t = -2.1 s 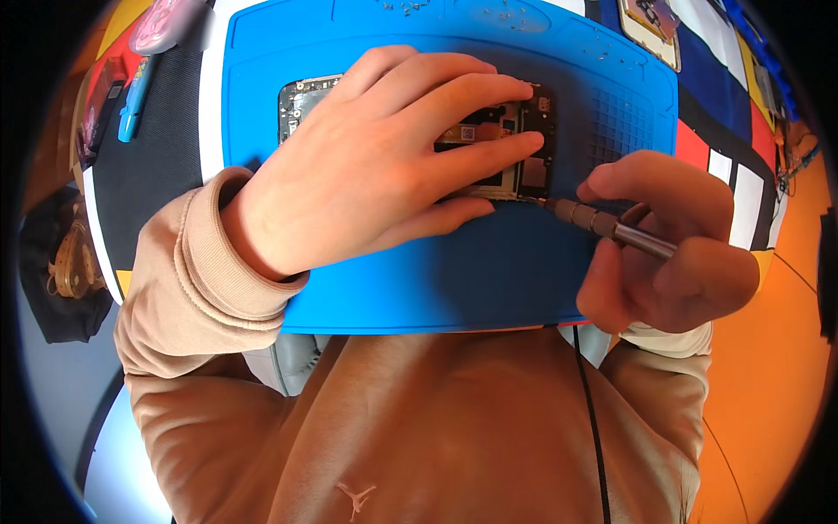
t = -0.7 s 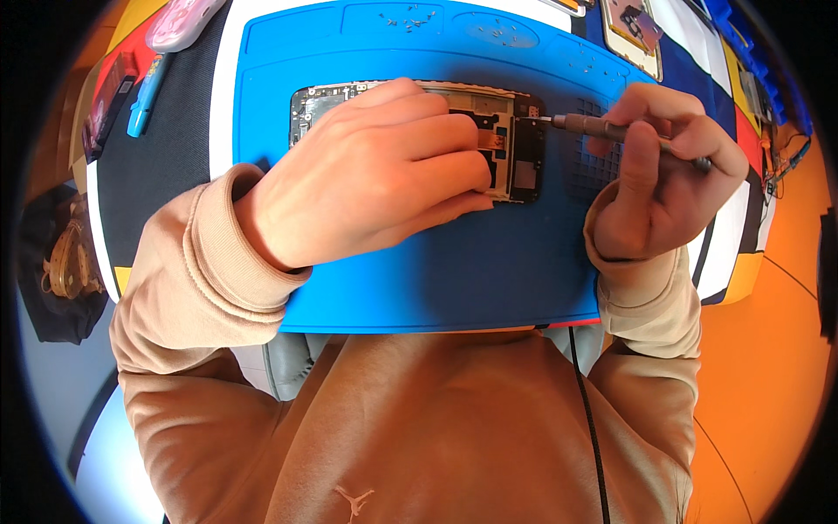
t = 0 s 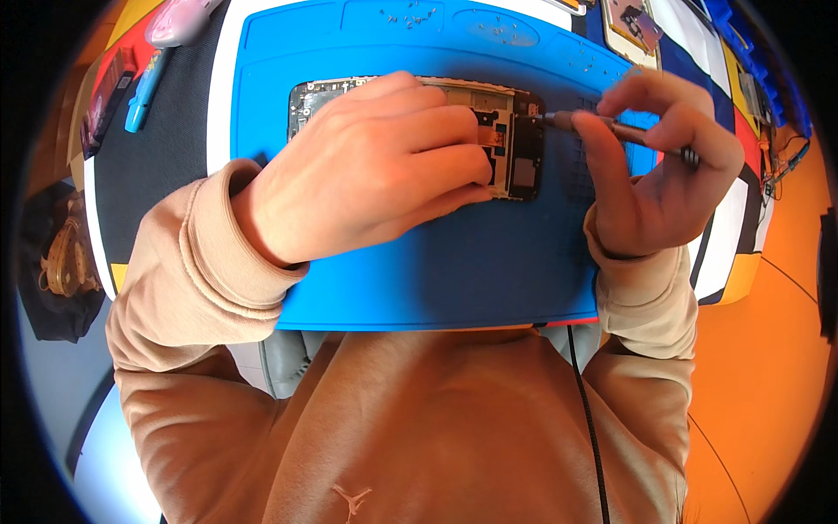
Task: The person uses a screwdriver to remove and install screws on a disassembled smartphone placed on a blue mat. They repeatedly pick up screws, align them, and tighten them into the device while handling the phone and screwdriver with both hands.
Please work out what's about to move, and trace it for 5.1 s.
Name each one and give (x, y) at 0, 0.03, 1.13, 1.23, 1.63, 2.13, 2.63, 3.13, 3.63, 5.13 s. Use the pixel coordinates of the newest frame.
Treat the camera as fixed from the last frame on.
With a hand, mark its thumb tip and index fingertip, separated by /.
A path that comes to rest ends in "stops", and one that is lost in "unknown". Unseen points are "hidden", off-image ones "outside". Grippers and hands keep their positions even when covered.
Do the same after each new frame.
metal precision screwdriver: (618, 130) (618, 126) (642, 70) (645, 68) (661, 54) (662, 43) (652, 47) (657, 58) (641, 97) hidden
phone frame with orange ribbon cable: (439, 136) (439, 136) (439, 136) (439, 136) (439, 136) (439, 136) (439, 136) (411, 106) (462, 127) (651, 13)
left hand: (460, 189)/(474, 175) (461, 188)/(475, 174) (522, 51)/(518, 68) (553, 46)/(542, 64) (591, 32)/(593, 52) (611, 59)/(604, 48) (453, 158)/(501, 15) (335, 189)/(324, 60) (373, 150)/(395, 72) outside
right hand: (602, 107)/(656, 122) (603, 103)/(657, 118) (649, 55)/(678, 53) (653, 50)/(679, 51) (669, 28)/(691, 42) (684, 33)/(686, 41) (669, 29)/(681, 39) (672, 36)/(680, 44) (657, 39)/(650, 32) (662, 25)/(642, 30)

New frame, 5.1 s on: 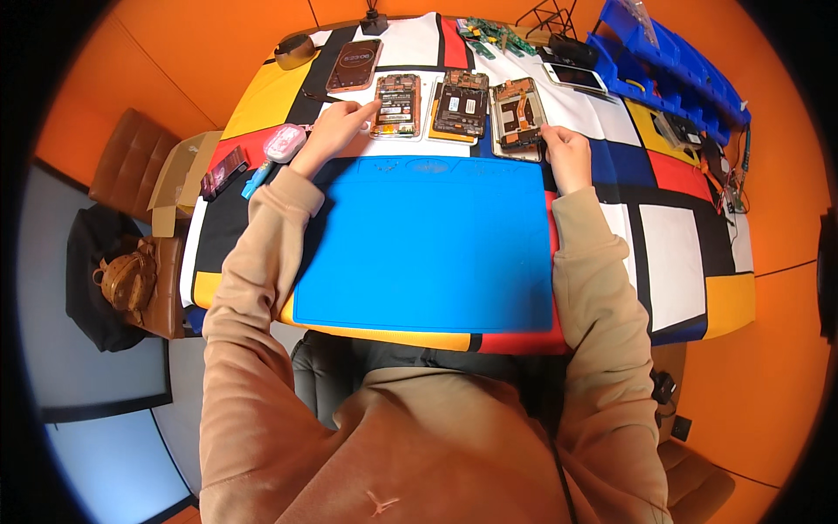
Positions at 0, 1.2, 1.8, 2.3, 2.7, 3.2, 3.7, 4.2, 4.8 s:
metal precision screwdriver: hidden hidden (492, 218) (491, 216) (498, 217) (534, 206) (508, 210) (496, 200) (477, 172)
opened smartphone with black SAST battery: (397, 105) (442, 242) (441, 240) (441, 240) (438, 247) (437, 259) (430, 260) (430, 266) (434, 272)
left hand: (379, 106)/(362, 124) (439, 217)/(455, 202) (434, 222)/(448, 198) (430, 222)/(440, 176) (419, 189)/(438, 196) (433, 235)/(443, 205) (431, 220)/(441, 204) (431, 232)/(433, 211) (436, 256)/(443, 209)
right hand: (541, 125)/(537, 136) (446, 195)/(448, 204) (450, 242)/(437, 172) (449, 235)/(454, 177) (467, 228)/(466, 179) (549, 156)/(536, 141) (483, 200)/(471, 190) (479, 192)/(471, 202) (485, 170)/(468, 168)

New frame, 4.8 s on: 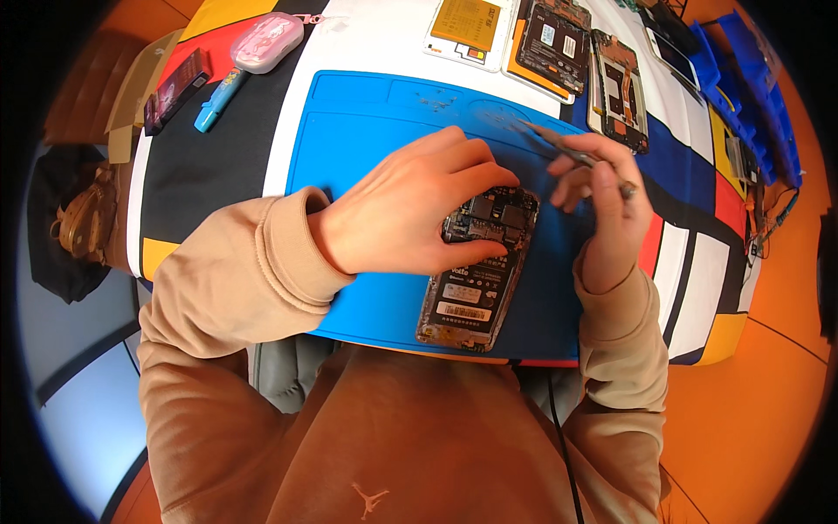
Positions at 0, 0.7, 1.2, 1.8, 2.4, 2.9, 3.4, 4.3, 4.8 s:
metal precision screwdriver: (579, 156) (506, 153) (587, 150) (582, 183) (578, 184) (564, 214) (567, 215) (565, 214) (612, 199)
left hand: (485, 248)/(512, 187) (487, 248)/(500, 189) (481, 237)/(506, 171) (486, 214)/(495, 179) (483, 208)/(489, 196) (473, 208)/(483, 194) (470, 207)/(483, 195) (476, 209)/(484, 196) (473, 220)/(504, 174)
right hand: (594, 161)/(565, 143) (518, 179)/(489, 137) (615, 162)/(572, 133) (627, 169)/(580, 167) (620, 168)/(570, 167) (591, 217)/(554, 194) (598, 223)/(565, 200) (577, 220)/(576, 204) (626, 189)/(604, 185)

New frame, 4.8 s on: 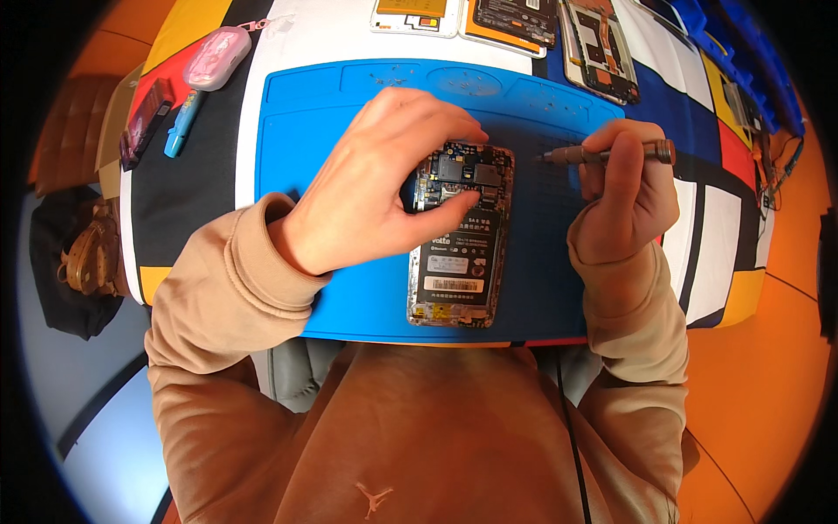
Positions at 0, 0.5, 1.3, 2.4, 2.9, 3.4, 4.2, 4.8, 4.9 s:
metal precision screwdriver: (600, 155) (581, 141) (572, 142) (572, 129) (575, 132) (575, 130) (572, 126) (564, 120) (565, 116)
right hand: (614, 142)/(588, 140) (587, 125)/(567, 126) (558, 123)/(553, 118) (558, 126)/(588, 81) (551, 116)/(593, 81) (555, 117)/(597, 77) (560, 116)/(583, 96) (550, 115)/(572, 106) (539, 103)/(570, 93)

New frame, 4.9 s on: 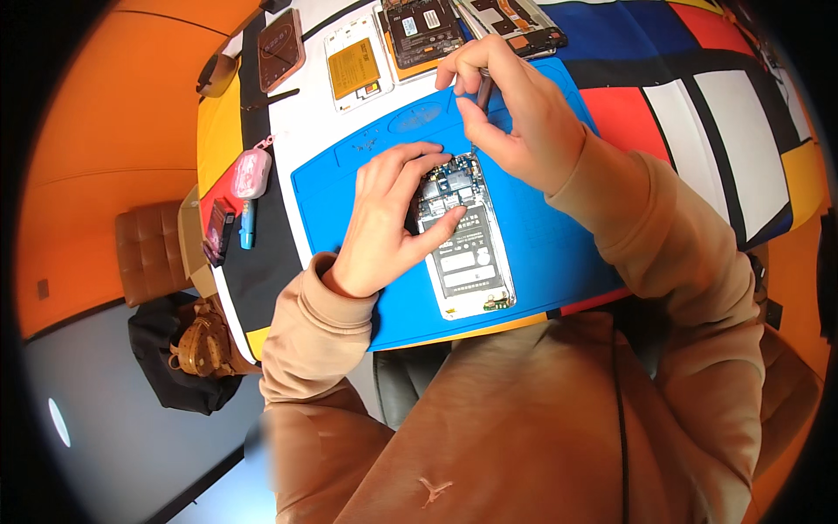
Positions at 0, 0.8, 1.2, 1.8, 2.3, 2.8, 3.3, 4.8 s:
metal precision screwdriver: (482, 102) (490, 100) (490, 103) (488, 78) (486, 82) (440, 113) (429, 124) (431, 117)
left hand: (455, 215)/(446, 163) (460, 212)/(457, 157) (462, 209)/(457, 156) (458, 189)/(451, 152) (459, 189)/(459, 150) (455, 199)/(463, 163) (451, 205)/(457, 170) (403, 174)/(394, 168)
right hand: (462, 104)/(465, 85) (461, 105)/(468, 58) (475, 91)/(478, 85) (478, 53)/(468, 85) (478, 72)/(465, 88) (441, 120)/(420, 126) (434, 131)/(414, 137) (437, 100)/(423, 125)

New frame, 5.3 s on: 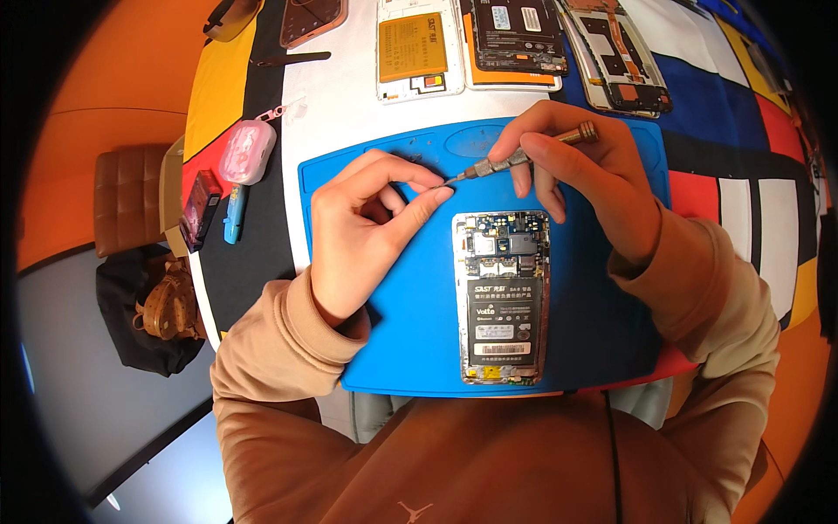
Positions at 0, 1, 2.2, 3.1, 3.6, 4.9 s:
metal precision screwdriver: (521, 155) (520, 158) (606, 203) (592, 205) (574, 229) hidden
left hand: (443, 200)/(436, 185) (444, 200)/(437, 185) (414, 185)/(424, 175) stops
right hand: (533, 135)/(498, 163) (533, 137)/(495, 163) (570, 216)/(591, 157) (546, 216)/(551, 217) (538, 215)/(521, 202) (559, 230)/(575, 250)

